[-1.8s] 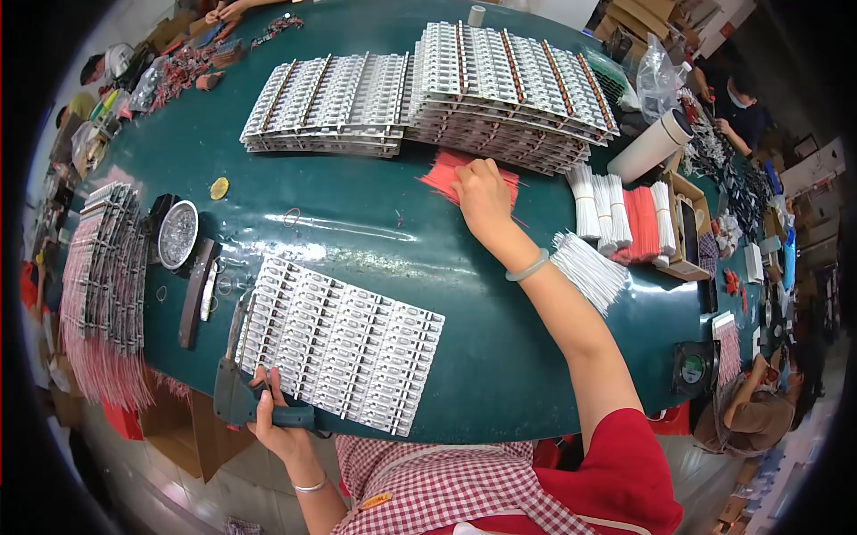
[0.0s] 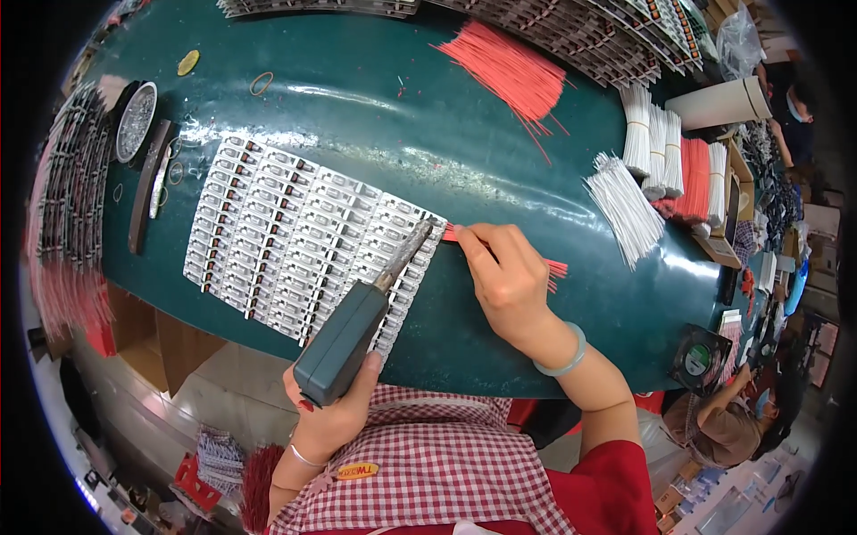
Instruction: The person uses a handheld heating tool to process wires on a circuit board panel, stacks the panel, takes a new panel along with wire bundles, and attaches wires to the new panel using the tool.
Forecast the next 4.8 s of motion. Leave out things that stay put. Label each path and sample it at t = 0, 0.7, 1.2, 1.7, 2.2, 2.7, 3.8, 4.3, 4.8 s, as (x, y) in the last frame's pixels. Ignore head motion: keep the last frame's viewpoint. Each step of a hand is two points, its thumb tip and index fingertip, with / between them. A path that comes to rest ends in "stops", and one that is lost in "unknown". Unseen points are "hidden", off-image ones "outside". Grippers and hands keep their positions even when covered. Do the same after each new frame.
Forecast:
dark teal soldering gun: (348, 334) (349, 336) (332, 345) (356, 345) (344, 355) (349, 356) (359, 358) (107, 451) (191, 428)
small bunch of red wires: (506, 251) (505, 253) (505, 253) (501, 262) (502, 262) (497, 269) stops
left hand: (373, 358)/(359, 341) (374, 360)/(361, 341) (361, 370)/(343, 343) (376, 364)/(367, 350) (370, 372)/(355, 351) (369, 374)/(357, 359) (374, 375)/(367, 361) (153, 436)/(131, 412) unknown
right hand: (474, 256)/(465, 228) (471, 253)/(463, 229) (470, 249)/(463, 229) (465, 260)/(458, 238) (465, 260)/(458, 238) (461, 270)/(454, 250) (458, 270)/(452, 247) (459, 271)/(454, 247) (456, 263)/(449, 247)

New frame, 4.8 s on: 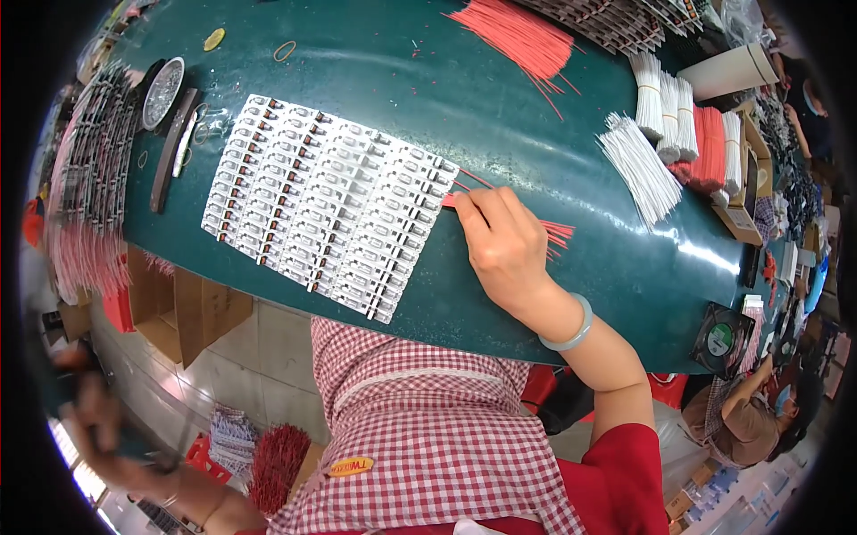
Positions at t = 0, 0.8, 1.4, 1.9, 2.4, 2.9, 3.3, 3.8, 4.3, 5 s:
dark teal soldering gun: (187, 368) (353, 321) (350, 331) (356, 335) (360, 339) (346, 346) (347, 347) (359, 346) (346, 353) (357, 353)
small bunch of red wires: (509, 219) (502, 236) (502, 237) (500, 241) (499, 243) (499, 244) (496, 251) (492, 258) (492, 259) (489, 267)
right hand: (470, 217)/(462, 198) (468, 235)/(458, 213) (467, 236)/(457, 214) (466, 243)/(457, 221) (463, 245)/(455, 223) (463, 246)/(454, 224) (464, 252)/(454, 232) (458, 258)/(447, 235) (455, 260)/(451, 236) (454, 264)/(443, 245)

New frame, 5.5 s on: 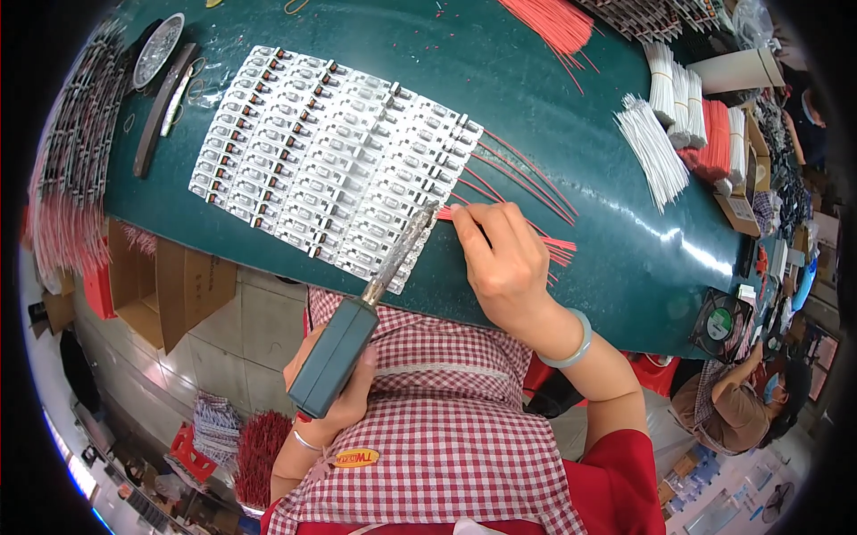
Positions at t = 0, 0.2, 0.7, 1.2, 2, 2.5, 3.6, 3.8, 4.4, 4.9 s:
dark teal soldering gun: (340, 344) (342, 343) (354, 337) (339, 350) (352, 346) (337, 355) (339, 357) (337, 362) (343, 360) (338, 367)
small bunch of red wires: (506, 233) (502, 243) (499, 242) (499, 243) (494, 253) (493, 252) (487, 263) (486, 262) (483, 273) (483, 273)
left hand: (367, 354)/(356, 333) (366, 355)/(354, 334) (367, 354)/(364, 337) (361, 359)/(353, 345) (364, 359)/(361, 345) (358, 367)/(349, 349) (357, 373)/(350, 358) (356, 375)/(346, 357) (358, 375)/(353, 359) (354, 377)/(347, 366)
right hand: (466, 233)/(462, 209) (465, 241)/(458, 221) (463, 246)/(454, 223) (462, 243)/(454, 223) (458, 255)/(448, 235) (456, 253)/(449, 235) (450, 267)/(441, 249) (450, 267)/(440, 248) (446, 278)/(435, 258) (447, 277)/(434, 259)

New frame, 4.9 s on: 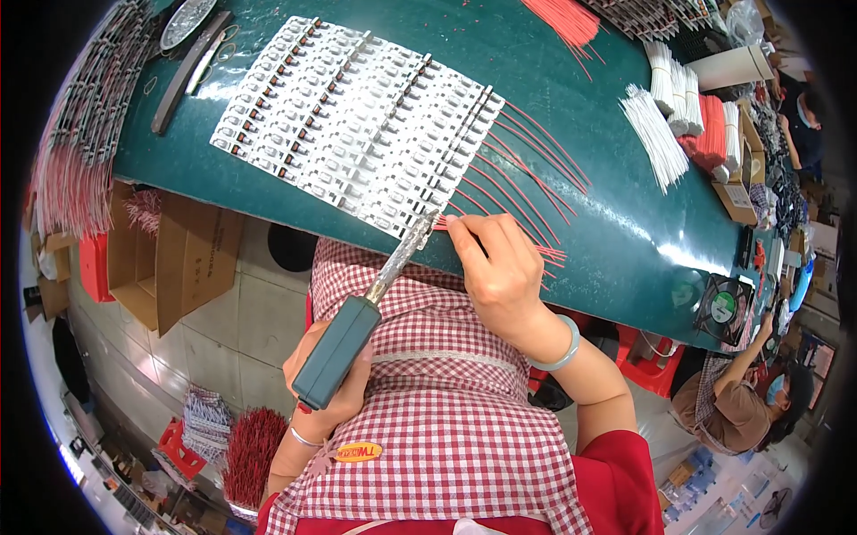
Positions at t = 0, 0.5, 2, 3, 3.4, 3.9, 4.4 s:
dark teal soldering gun: (345, 340) (346, 343) (346, 347) (301, 306) (297, 286) (312, 303) (315, 323)
small bunch of red wires: (499, 241) (495, 250) (488, 261) (545, 37) (532, 31) (532, 31) hidden
small bunch of white wires: hidden hidden hidden hidden (656, 133) (661, 122) (633, 140)
left hand: (362, 351)/(355, 337) (361, 357)/(352, 338) (359, 359)/(353, 343) (336, 327)/(329, 304) (327, 300)/(313, 271) (349, 321)/(345, 293) (350, 336)/(337, 308)
right hand: (465, 242)/(455, 219) (460, 252)/(450, 231) (453, 263)/(441, 242) (514, 23)/(509, 18) (641, 115)/(645, 103) (656, 111)/(651, 95) (592, 150)/(591, 144)

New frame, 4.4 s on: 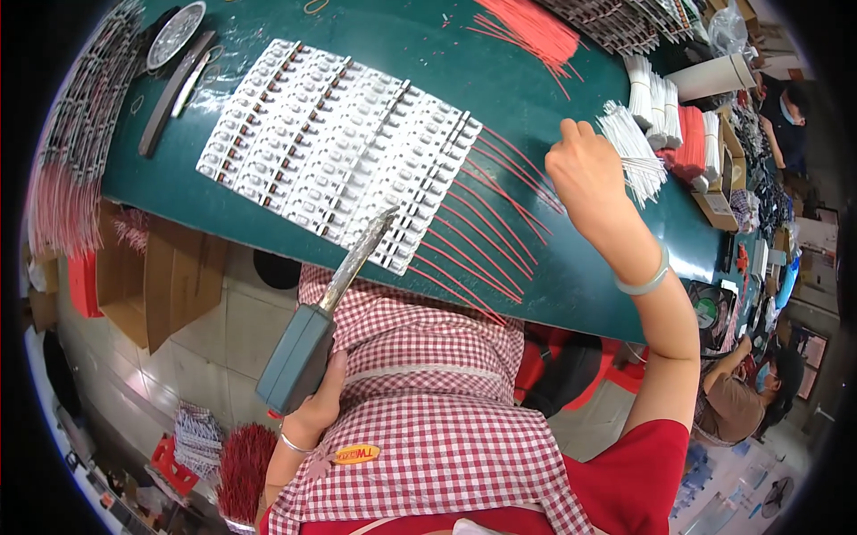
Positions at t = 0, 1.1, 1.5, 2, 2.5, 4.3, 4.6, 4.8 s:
dark teal soldering gun: (304, 346) (333, 379) (324, 385) (329, 381) (340, 376) (346, 371) (336, 376) (329, 378)
small bunch of white wires: (609, 158) (471, 297) (472, 297) (468, 284) (470, 283) (475, 273) stops
left hand: (338, 358)/(324, 331) (346, 385)/(340, 373) (343, 392)/(333, 378) (344, 387)/(334, 369) (353, 380)/(342, 364) (357, 375)/(346, 361) (349, 381)/(346, 370) (346, 380)/(339, 365)
right hand: (568, 169)/(568, 163) (436, 294)/(424, 278) (435, 293)/(424, 278) (434, 290)/(427, 270) (432, 288)/(422, 266) (438, 280)/(432, 254) stops

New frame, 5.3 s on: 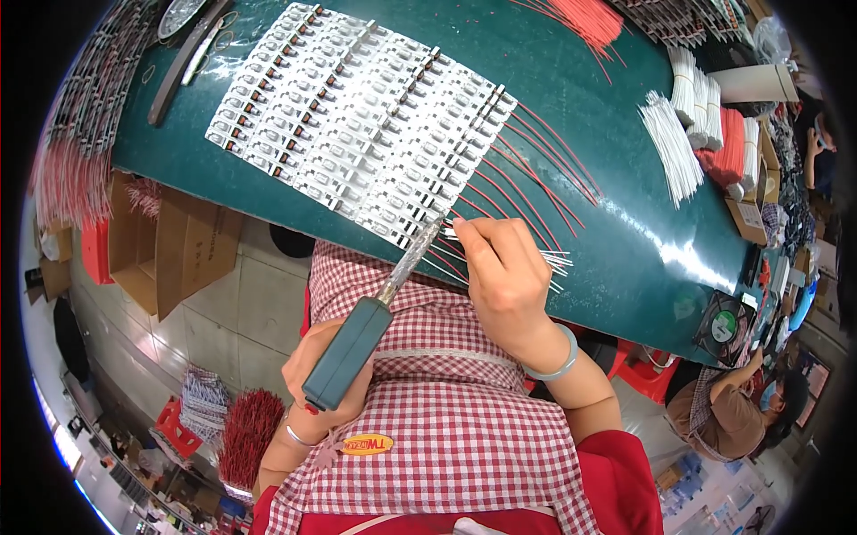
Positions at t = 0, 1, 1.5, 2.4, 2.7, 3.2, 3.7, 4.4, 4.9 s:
dark teal soldering gun: (355, 342) (352, 337) (362, 333) (322, 323) (302, 293) (361, 323) (364, 326) (369, 315) (363, 319)
small bunch of white wires: (508, 247) (513, 236) (511, 235) (511, 237) (519, 232) (522, 224) (523, 222) (528, 211) (528, 212)
left hand: (365, 349)/(360, 334) (368, 346)/(362, 328) (373, 337)/(364, 321) (363, 345)/(338, 308) (344, 334)/(325, 294) (380, 347)/(370, 327) (382, 346)/(375, 329) (382, 338)/(379, 317) (381, 340)/(378, 325)
right hand: (470, 251)/(466, 221) (473, 241)/(472, 209) (470, 241)/(468, 212) (470, 242)/(467, 210) (482, 239)/(476, 205) (484, 225)/(477, 197) (482, 228)/(477, 198) (487, 219)/(484, 187) (485, 217)/(481, 186)

